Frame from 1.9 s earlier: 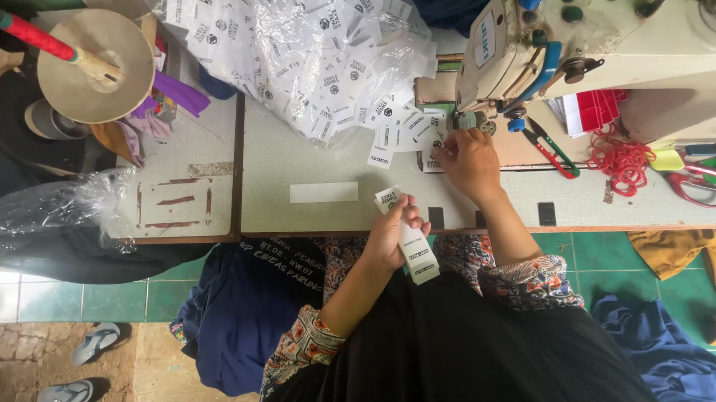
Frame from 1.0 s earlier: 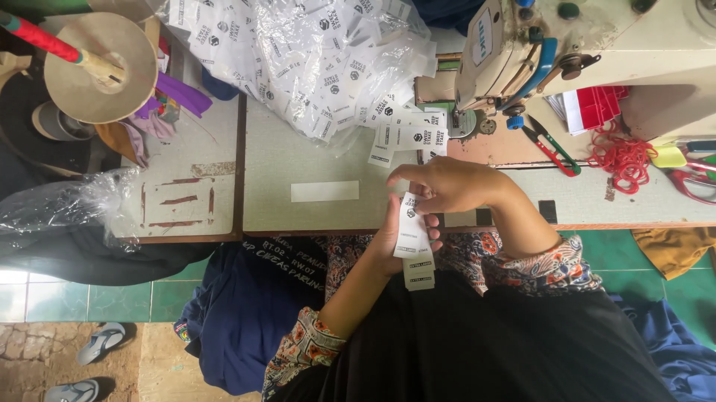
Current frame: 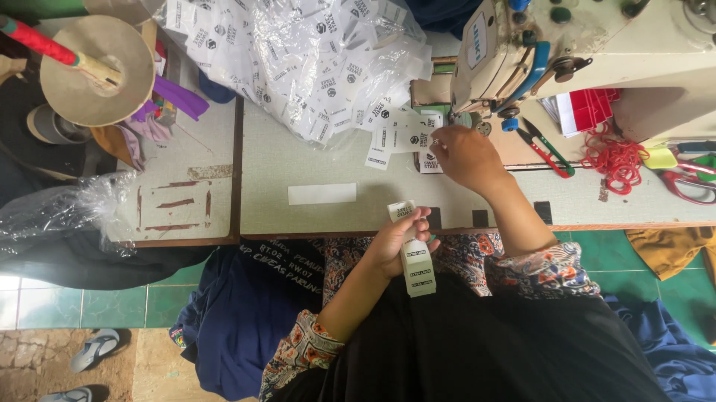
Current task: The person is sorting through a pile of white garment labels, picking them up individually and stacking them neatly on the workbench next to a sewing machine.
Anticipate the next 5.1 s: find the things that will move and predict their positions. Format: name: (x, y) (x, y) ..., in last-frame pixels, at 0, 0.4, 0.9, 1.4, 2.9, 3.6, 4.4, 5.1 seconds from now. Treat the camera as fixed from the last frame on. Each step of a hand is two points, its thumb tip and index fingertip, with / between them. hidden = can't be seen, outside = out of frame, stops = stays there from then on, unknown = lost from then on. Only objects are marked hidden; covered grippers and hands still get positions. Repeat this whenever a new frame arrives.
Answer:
stack of white garment labels: (414, 250) (406, 237) (408, 234) (410, 239) (402, 225) (397, 223) (392, 226) (392, 220)
white garment label: (407, 138) (398, 139) (434, 240) (408, 227) hidden hidden hidden hidden
white garment label: hidden hidden hidden (406, 137) (432, 242) (396, 218) hidden hidden
white garment label: hidden hidden hidden hidden (407, 140) (407, 140) (402, 140) (389, 213)
left hand: (421, 211)/(429, 214) (408, 201)/(415, 200) (395, 183)/(435, 197) (414, 203)/(426, 205) (384, 176)/(423, 191) (388, 179)/(413, 188) (383, 182)/(400, 194) (358, 179)/(400, 177)
right hand: (437, 144)/(433, 137) (425, 142)/(430, 134) (435, 207)/(417, 211) (394, 184)/(388, 179) (442, 198)/(414, 211) (373, 166)/(389, 189) (410, 141)/(402, 127) (392, 191)/(389, 170)

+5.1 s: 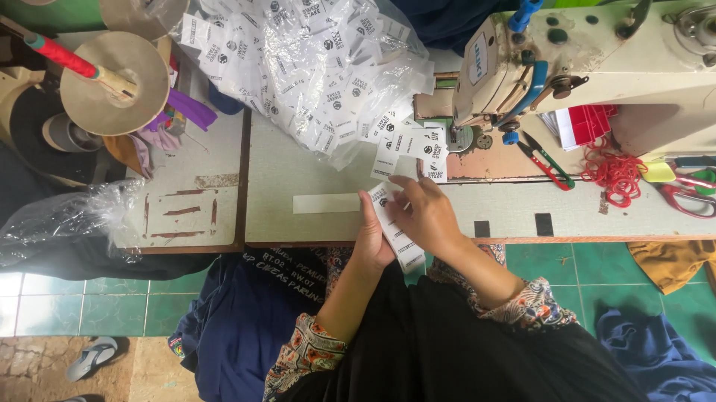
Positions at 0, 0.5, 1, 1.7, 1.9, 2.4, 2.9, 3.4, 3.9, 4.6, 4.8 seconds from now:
stack of white garment labels: (395, 229) (395, 232) (399, 231) (402, 232) (403, 231) (412, 243) (409, 242) (408, 245) (398, 240) (397, 226) (405, 233)
white garment label: (418, 144) (418, 144) (417, 145) (428, 150) (426, 165) (414, 228) (408, 227) hidden hidden hidden hidden
white garment label: hidden hidden hidden hidden hidden hidden hidden hidden hidden (418, 158) (411, 213)
left hand: (361, 189)/(403, 187) (387, 194)/(400, 197) (378, 190)/(405, 198) (374, 188)/(409, 197) (376, 187)/(413, 198) (391, 196)/(434, 212) (416, 211)/(429, 213) (412, 207)/(423, 213) (383, 195)/(395, 204) (364, 188)/(396, 191) (360, 169)/(410, 170)
right hand: (394, 201)/(392, 180) (432, 153)/(437, 136) (431, 156)/(436, 149) (450, 154)/(446, 149) (453, 156)/(440, 154) (420, 204)/(390, 188) (395, 193)/(409, 211) (423, 149)/(419, 145) (414, 148)/(410, 121) (421, 147)/(408, 139) (402, 194)/(392, 181)

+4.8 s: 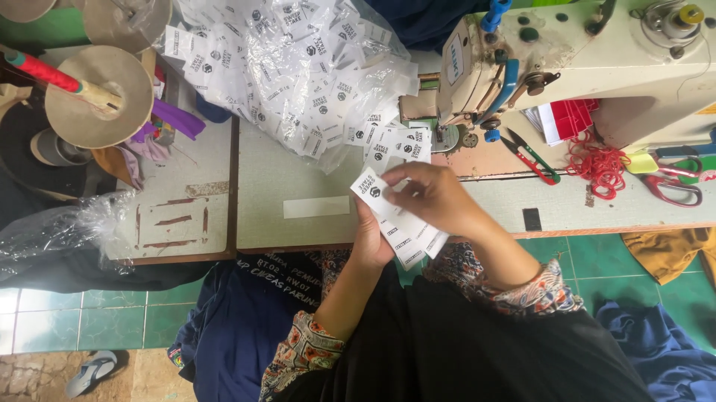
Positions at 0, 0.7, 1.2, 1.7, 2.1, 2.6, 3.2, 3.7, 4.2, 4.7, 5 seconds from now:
stack of white garment labels: (395, 232) (401, 237) (416, 269) (377, 205) (385, 208) (389, 209) (395, 211) (384, 211) (374, 210) (368, 221) (371, 226)
white garment label: (399, 212) (401, 236) hidden hidden hidden hidden hidden hidden hidden hidden hidden
left hand: (348, 171)/(398, 170) (400, 200)/(403, 203) (419, 231)/(422, 234) (354, 174)/(371, 171) (327, 174)/(330, 153) (336, 176)/(353, 171) (349, 174)/(358, 175) (339, 175)/(347, 175) (351, 178)/(360, 175) (352, 186)/(360, 184) (348, 183)/(367, 187)
right hand: (389, 194)/(379, 181) (395, 181)/(392, 170) (379, 222)/(397, 238) (382, 195)/(379, 192) (384, 197)/(382, 209) (387, 188)/(376, 195) (390, 190)/(377, 183) (384, 207)/(380, 197) (377, 211)/(379, 200) (387, 154)/(391, 143) (388, 153)/(386, 149)

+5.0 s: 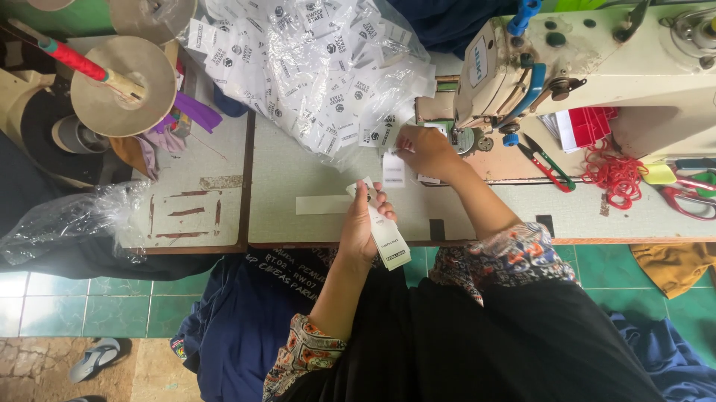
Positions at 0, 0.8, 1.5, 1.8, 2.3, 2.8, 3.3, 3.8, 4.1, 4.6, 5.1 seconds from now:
stack of white garment labels: (383, 227) (401, 238) (402, 238) (403, 238) (404, 236) (411, 249) (411, 245) (407, 245) (402, 242) (400, 233) (407, 231)
white garment label: (394, 168) (399, 217) (399, 219) (400, 219) (401, 217) hidden hidden hidden hidden hidden hidden
white garment label: hidden (417, 145) (417, 145) (421, 146) (435, 174) (408, 233) (411, 233) hidden hidden hidden hidden
white garment label: hidden hidden hidden hidden hidden hidden hidden hidden (390, 143) (408, 165) (407, 231)
left hand: (361, 183)/(380, 187) (381, 189)/(415, 200) (385, 192)/(416, 202) (382, 192)/(415, 202) (377, 189)/(417, 200) (393, 193)/(430, 212) (416, 209)/(437, 215) (410, 207)/(423, 210) (400, 204)/(410, 208) (382, 192)/(400, 198) (402, 202)/(406, 194)
right hand: (402, 155)/(401, 151) (403, 196)/(388, 177) (433, 160)/(440, 145) (434, 158)/(440, 145) (440, 185)/(430, 166) (425, 207)/(408, 195) (412, 188)/(402, 186) (410, 156)/(404, 147) (402, 144)/(402, 125) (408, 161)/(407, 153) (418, 228)/(421, 218)

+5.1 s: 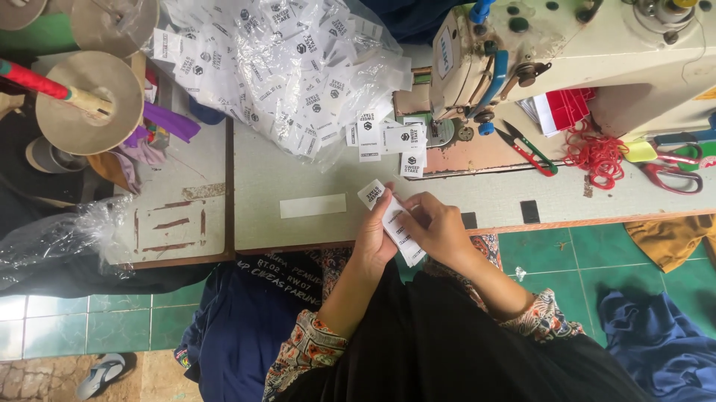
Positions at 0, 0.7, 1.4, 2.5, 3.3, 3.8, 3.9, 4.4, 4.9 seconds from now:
stack of white garment labels: (394, 223) (386, 227) (391, 234) (397, 241) (393, 236) (391, 235) (391, 235) (392, 234) (399, 233)
white garment label: hidden (380, 119) (397, 206) (394, 225) hidden hidden hidden hidden hidden
white garment label: hidden hidden hidden hidden (380, 141) (381, 138) (381, 138) (380, 141) (436, 257)
left hand: (388, 194)/(392, 186) (373, 193)/(382, 194) (353, 175)/(408, 179) (394, 195)/(405, 204) (375, 186)/(399, 198) (371, 188)/(395, 197) (372, 188)/(395, 198) (371, 187)/(396, 196) (377, 181)/(421, 194)
right hand: (403, 219)/(405, 209) (374, 124)/(384, 101) (385, 196)/(371, 180) (408, 133)/(403, 125) (399, 146)/(388, 135) (407, 154)/(408, 158) (407, 151)/(411, 159) (408, 154)/(407, 149) (426, 223)/(400, 227)

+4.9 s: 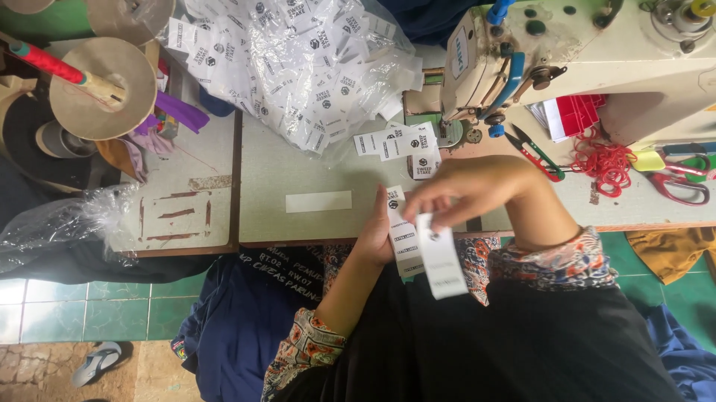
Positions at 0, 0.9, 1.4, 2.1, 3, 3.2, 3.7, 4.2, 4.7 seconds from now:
white garment label: (441, 256) (402, 227) hidden hidden hidden hidden hidden hidden hidden
white garment label: (405, 144) (405, 144) (399, 145) (388, 172) (409, 213) (399, 221) (399, 228) hidden hidden
left hand: (383, 179)/(426, 194) (406, 201)/(419, 201) (391, 197)/(401, 199) (377, 190)/(406, 199) (385, 175)/(420, 186) (371, 182)/(415, 195) (390, 189)/(413, 201) (396, 198)/(404, 201) (387, 192)/(400, 199)
right hand: (432, 221)/(406, 224) (397, 178)/(383, 169) (410, 136)/(396, 128) (399, 163)/(377, 164) (409, 200)/(393, 182) (395, 196)/(381, 178) (381, 179)/(389, 195) (407, 153)/(403, 142) (395, 156)/(394, 149)

